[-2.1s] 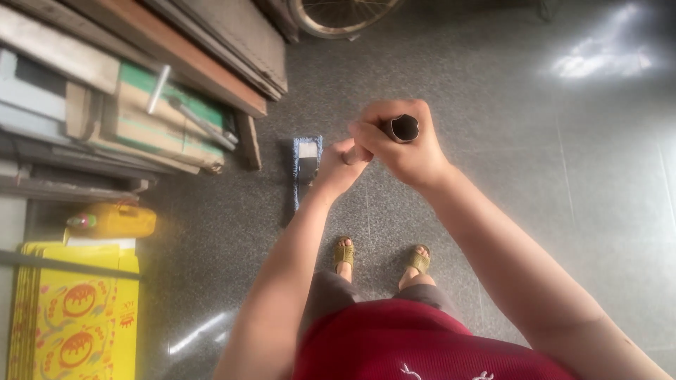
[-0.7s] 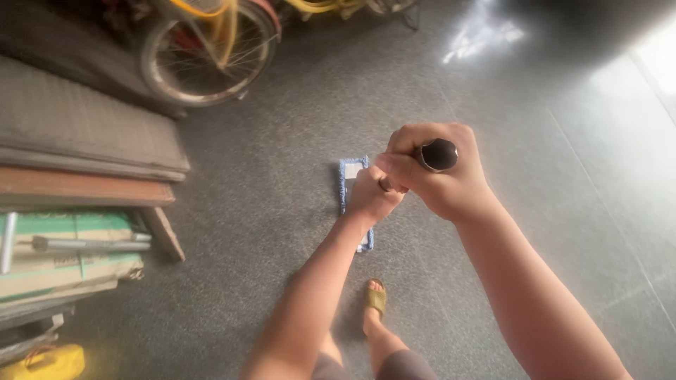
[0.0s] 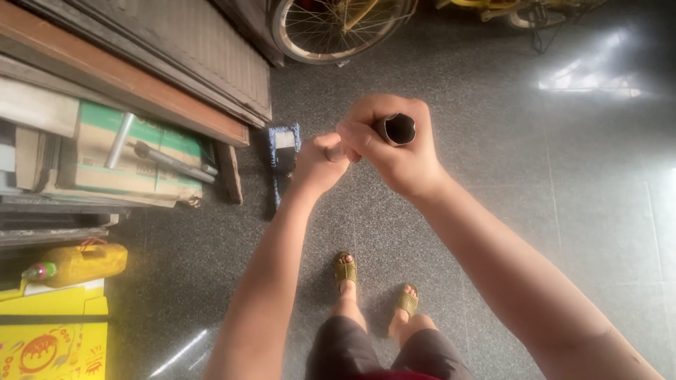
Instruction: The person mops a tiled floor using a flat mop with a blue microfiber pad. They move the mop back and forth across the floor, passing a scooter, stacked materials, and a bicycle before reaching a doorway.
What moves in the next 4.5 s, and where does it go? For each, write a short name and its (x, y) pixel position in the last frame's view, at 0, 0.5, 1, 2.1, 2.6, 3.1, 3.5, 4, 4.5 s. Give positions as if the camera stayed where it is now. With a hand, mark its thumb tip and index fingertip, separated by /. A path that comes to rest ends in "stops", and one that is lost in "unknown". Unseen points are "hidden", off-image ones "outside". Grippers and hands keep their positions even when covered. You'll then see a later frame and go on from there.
flat mop with blue pad and metal handle: (286, 161) (331, 169) (535, 150) (507, 88) (360, 45) (396, 40) (551, 32) outside outside
left hand: (350, 152)/(349, 156) (388, 153)/(383, 154) (548, 158)/(539, 161) (544, 94)/(519, 108) (415, 47)/(403, 65) (436, 38)/(424, 51) (572, 34)/(557, 46) outside outside
right hand: (343, 129)/(356, 155) (409, 122)/(414, 149) outside (623, 1)/(641, 22) outside outside outside outside outside

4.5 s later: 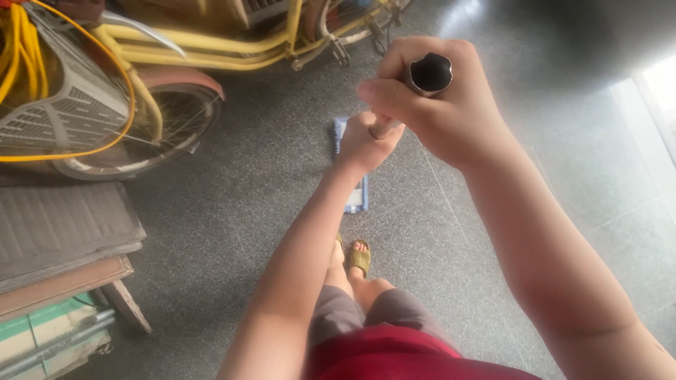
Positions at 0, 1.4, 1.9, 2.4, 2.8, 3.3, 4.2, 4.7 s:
flat mop with blue pad and metal handle: (339, 150) (447, 58) (609, 71) (541, 8) outside outside outside outside
left hand: (401, 124)/(384, 141) (481, 52)/(468, 63) (604, 49)/(588, 53) (569, 13)/(547, 30) (483, 7)/(475, 20) (549, 9)/(538, 17) outside outside
right hand: (362, 88)/(382, 102) outside outside outside outside outside outside outside

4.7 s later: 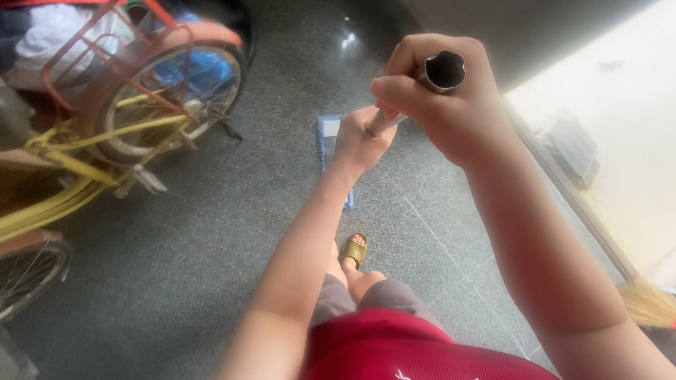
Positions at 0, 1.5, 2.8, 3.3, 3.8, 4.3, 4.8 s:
flat mop with blue pad and metal handle: (331, 151) (367, 19) outside outside outside outside outside
left hand: (394, 118)/(381, 135) (412, 12)/(404, 24) outside outside outside outside outside
right hand: (379, 89)/(394, 105) outside outside outside outside outside outside

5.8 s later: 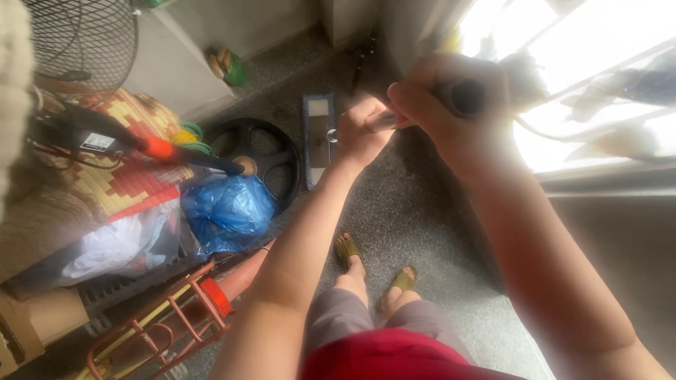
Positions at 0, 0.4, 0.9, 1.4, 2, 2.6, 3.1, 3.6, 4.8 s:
flat mop with blue pad and metal handle: (320, 140) (397, 157) (514, 303) outside outside outside outside outside outside
left hand: (397, 117)/(386, 127) (461, 161)/(450, 166) (556, 262)/(534, 252) (620, 376)/(601, 361) (579, 379)/(571, 370) outside outside outside outside
right hand: (395, 87)/(406, 112) (476, 140)/(486, 157) outside outside outside outside outside outside outside

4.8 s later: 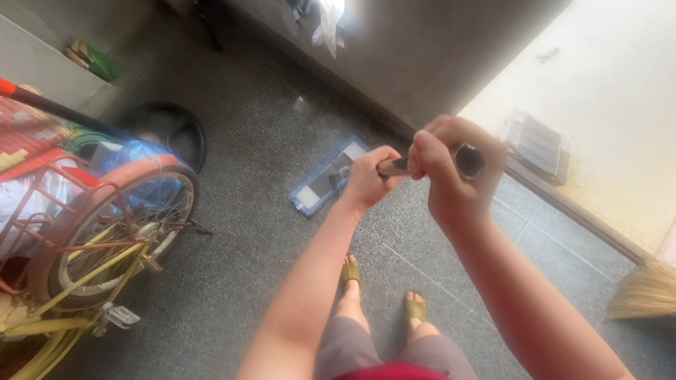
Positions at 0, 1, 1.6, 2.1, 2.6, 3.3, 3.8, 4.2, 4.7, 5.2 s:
flat mop with blue pad and metal handle: (332, 177) (524, 335) outside outside outside outside outside outside outside outside
left hand: (400, 172)/(403, 167) (481, 282)/(471, 292) (395, 316)/(394, 322) (341, 335)/(340, 341) outside outside outside outside outside outside
right hand: (420, 132)/(420, 170) outside outside outside outside outside outside outside outside outside

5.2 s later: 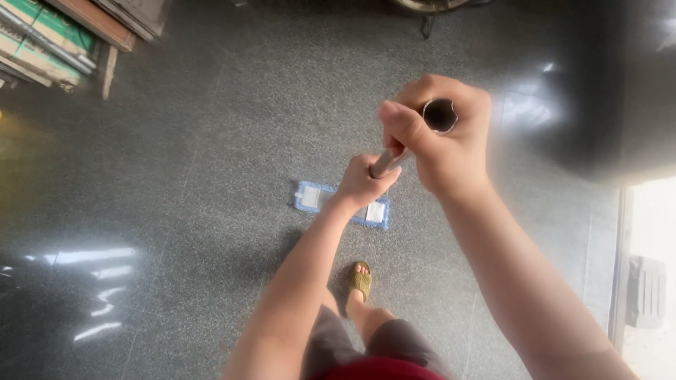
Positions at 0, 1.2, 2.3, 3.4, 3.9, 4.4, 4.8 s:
flat mop with blue pad and metal handle: (332, 201) outside outside outside outside outside outside
left hand: (398, 172)/(377, 183) (96, 199)/(101, 201) outside outside outside outside outside
right hand: (381, 107)/(399, 133) outside outside outside outside outside outside

